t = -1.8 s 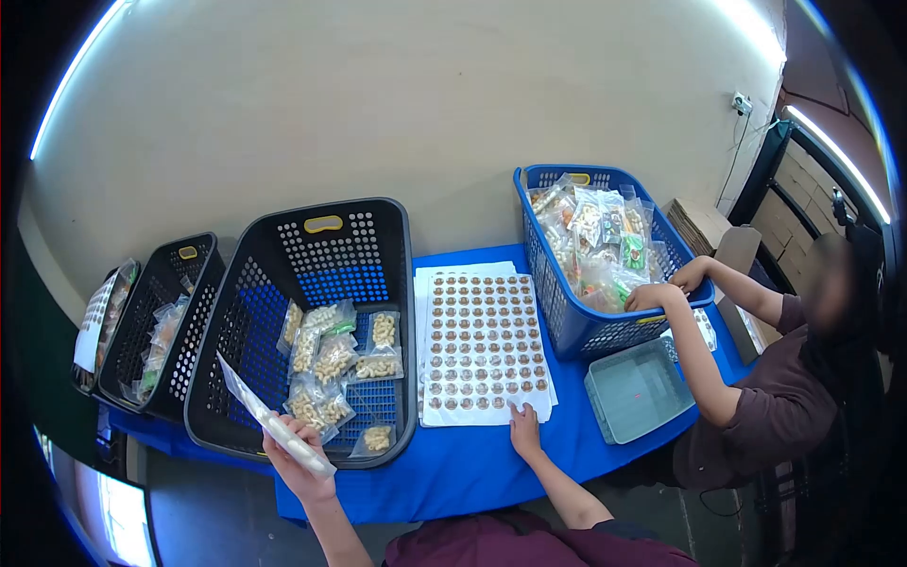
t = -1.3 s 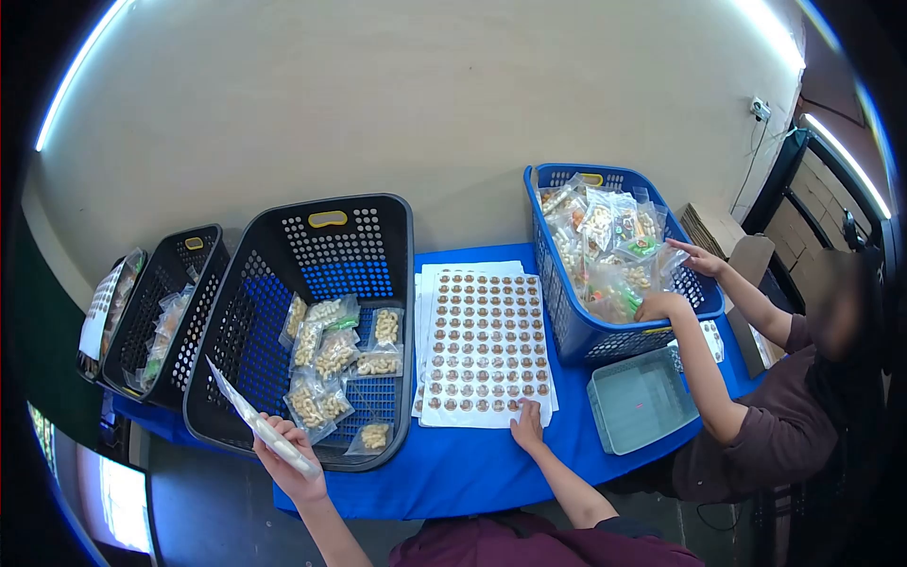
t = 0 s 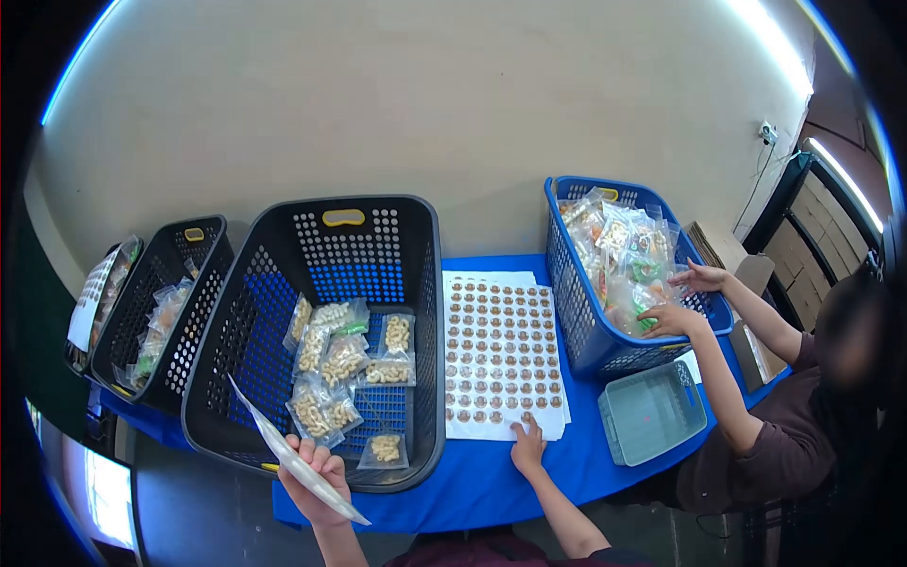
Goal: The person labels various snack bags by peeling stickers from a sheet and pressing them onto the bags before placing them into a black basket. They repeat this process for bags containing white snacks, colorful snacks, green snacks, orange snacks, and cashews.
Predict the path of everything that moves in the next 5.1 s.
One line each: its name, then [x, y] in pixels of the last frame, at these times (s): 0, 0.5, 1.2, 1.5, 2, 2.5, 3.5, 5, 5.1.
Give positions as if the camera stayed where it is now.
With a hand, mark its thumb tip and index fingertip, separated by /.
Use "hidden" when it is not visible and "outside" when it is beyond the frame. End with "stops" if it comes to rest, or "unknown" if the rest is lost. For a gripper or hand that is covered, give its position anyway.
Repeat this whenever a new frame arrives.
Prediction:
clear bag of white snacks: [300, 465] [306, 464] [518, 454] [579, 445] [626, 439] [648, 434] [657, 442] [623, 422] [631, 419]
round brown sticker: hidden [543, 430] [593, 417] [608, 452] [633, 451] [670, 457] [661, 456] hidden hidden
left hand: [282, 466]/[289, 441] [284, 462]/[296, 443] [508, 462]/[507, 440] [575, 451]/[571, 431] [621, 446]/[612, 425] [634, 437]/[628, 423] [651, 454]/[645, 436] [628, 433]/[620, 420] [636, 429]/[627, 416]
right hand: [520, 443]/[514, 428] [548, 434]/[548, 430] [603, 414]/[600, 410] [619, 446]/[618, 431] [644, 446]/[649, 424] [675, 455]/[689, 440] [673, 449]/[686, 426] [628, 429]/[624, 423] [638, 422]/[633, 418]

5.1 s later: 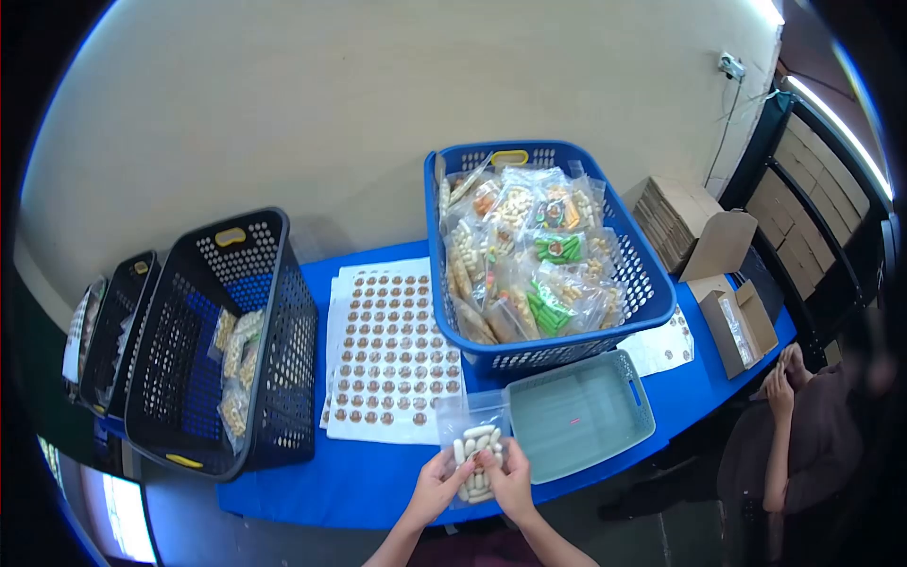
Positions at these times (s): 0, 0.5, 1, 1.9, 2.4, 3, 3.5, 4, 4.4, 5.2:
clear bag of white snacks: [475, 447] [465, 453] [373, 503] [413, 502] [432, 468] [384, 472] [403, 485] [391, 483] [485, 452] [516, 384]
left hand: [473, 463]/[472, 442] [464, 479]/[462, 455] [366, 509]/[374, 501] [411, 523]/[411, 499] [424, 478]/[414, 460] [349, 459]/[354, 463] [415, 457]/[414, 463] [389, 420]/[391, 441] [423, 423]/[467, 417] [414, 467]/[419, 449]
right hand: [485, 452]/[485, 444] [470, 460]/[473, 455] [377, 517]/[382, 507] [417, 512]/[418, 495] [432, 480]/[434, 462] [400, 487]/[407, 458] [434, 488]/[446, 491] [480, 497]/[478, 491] [513, 489]/[510, 484] [511, 444]/[507, 427]

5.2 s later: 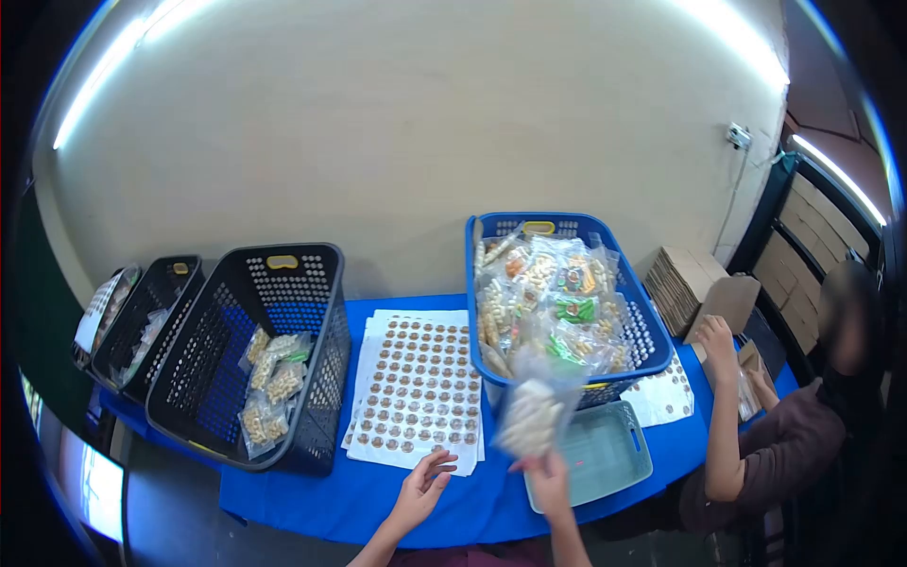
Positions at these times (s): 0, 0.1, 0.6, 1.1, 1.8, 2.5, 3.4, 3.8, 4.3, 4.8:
clear bag of white snacks: [536, 408] [586, 371] hidden hidden hidden hidden hidden hidden hidden hidden
clear bag of orange snacks: hidden hidden hidden hidden hidden [290, 332] [425, 469] [488, 488] [461, 470] [360, 461]
left hand: [446, 470]/[450, 456] [424, 473]/[430, 463] [205, 453]/[206, 445] [274, 333]/[275, 330] [301, 387]/[297, 377] [292, 325]/[285, 318] [292, 486]/[289, 480] [252, 466]/[255, 465] [268, 427]/[273, 425] [379, 480]/[370, 456]
right hand: [528, 457]/[525, 443] [582, 412]/[596, 387] [523, 409]/[548, 381] [395, 519]/[433, 493] [389, 514]/[434, 493] [391, 515]/[434, 493] [438, 477]/[423, 471] [496, 495]/[484, 487] [469, 480]/[458, 476] [382, 506]/[375, 475]

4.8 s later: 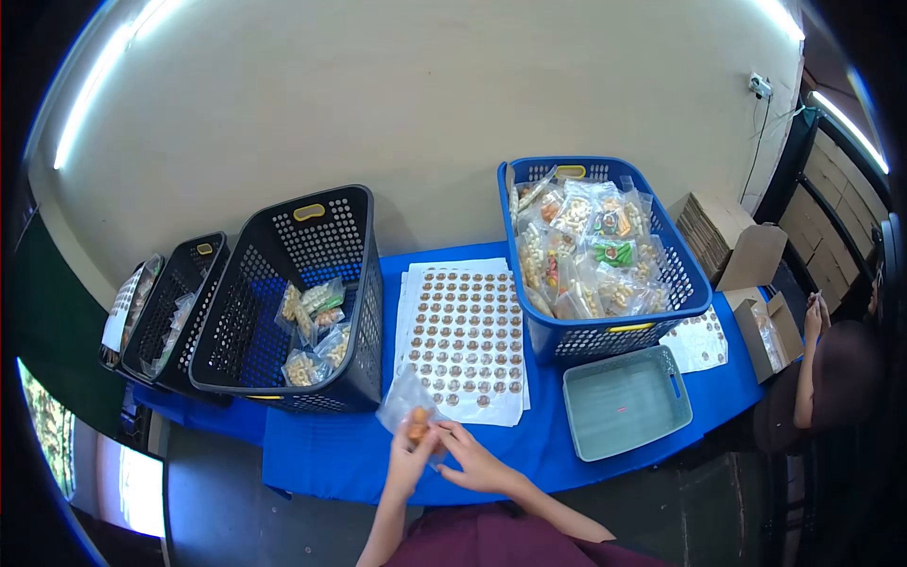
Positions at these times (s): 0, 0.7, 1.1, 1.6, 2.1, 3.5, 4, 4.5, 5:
clear bag of orange snacks: [412, 415] [347, 459] [353, 449] [345, 446] [361, 424] [373, 411] [461, 395] [494, 406] [521, 409]
round brown sticker: hidden hidden hidden hidden hidden [464, 394] [481, 406] [499, 412] [514, 415]
left hand: [433, 433]/[422, 410] [351, 466]/[342, 450] [358, 454]/[352, 439] [352, 454]/[345, 440] [364, 434]/[363, 420] [377, 423]/[377, 407] [454, 397]/[467, 391] [488, 412]/[499, 405] [519, 427]/[524, 409]
right hand: [438, 461]/[429, 429] [452, 411]/[456, 399] [449, 405]/[459, 395] [435, 408]/[449, 396] [437, 406]/[443, 394] [464, 391]/[467, 390] [494, 400]/[499, 377] [507, 410]/[521, 391] [524, 410]/[526, 405]

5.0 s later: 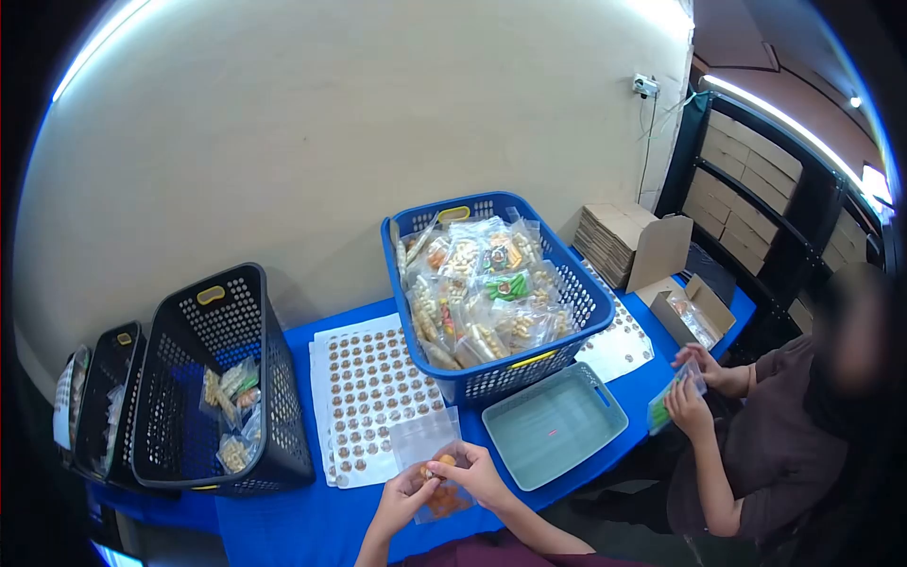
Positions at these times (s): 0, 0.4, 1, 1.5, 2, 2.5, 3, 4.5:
clear bag of orange snacks: [432, 465] [439, 458] [433, 456] [400, 470] [377, 499] [366, 519] [383, 539] outside
round brown sticker: [427, 472] [435, 464] [433, 462] [399, 477] [379, 504] [367, 527] [385, 547] hidden
left hand: [435, 482]/[437, 463] [439, 465]/[445, 457] [428, 463]/[430, 464] [390, 477]/[392, 474] [373, 509]/[377, 502] [362, 535]/[367, 533] [381, 554]/[385, 548] outside
right hand: [434, 466]/[436, 460] [449, 460]/[449, 457] [440, 466]/[438, 454] [405, 482]/[405, 470] [383, 497]/[383, 500] [363, 518]/[366, 518] [392, 556]/[392, 547] outside

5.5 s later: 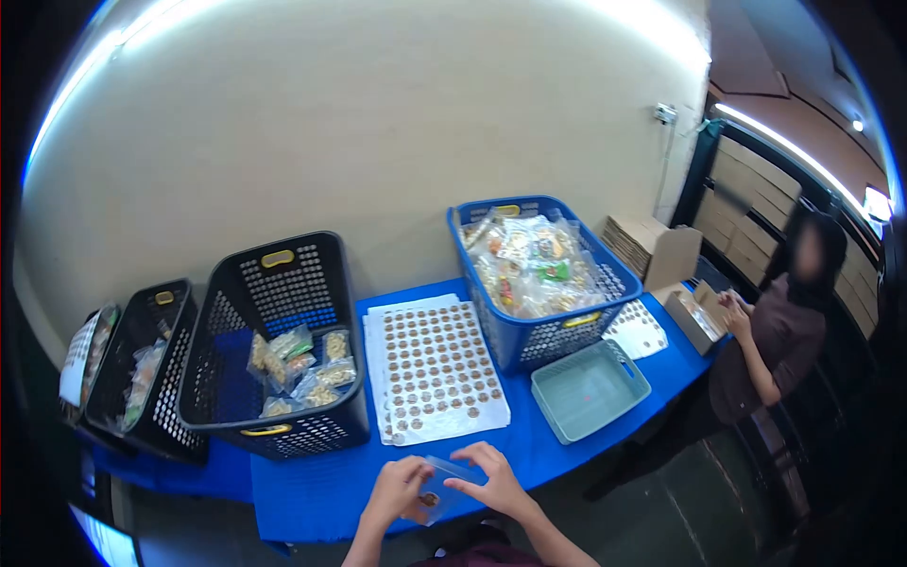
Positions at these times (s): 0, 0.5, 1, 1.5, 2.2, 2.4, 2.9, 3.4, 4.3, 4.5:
clear bag of orange snacks: [432, 490] [423, 453] [493, 415] [509, 439] [473, 433] [394, 423] [491, 443] [504, 406] [546, 303] [546, 303]
round brown sticker: [429, 499] hidden hidden hidden hidden hidden [529, 426] [535, 391] hidden hidden
left hand: [429, 471]/[429, 471] [426, 414]/[425, 427] [528, 422]/[523, 402] [525, 416]/[524, 414] [492, 397]/[489, 411] [382, 396]/[396, 396] [494, 382]/[521, 377] [529, 397]/[533, 392] [320, 443]/[322, 437] [232, 424]/[235, 418]
right hand: [451, 478]/[457, 457] [454, 450]/[463, 456] [531, 407]/[532, 426] [547, 407]/[546, 402] [530, 427]/[539, 433] [545, 448]/[551, 453] [561, 434]/[555, 447] [573, 418]/[565, 425] [488, 392]/[488, 392] [443, 395]/[442, 389]

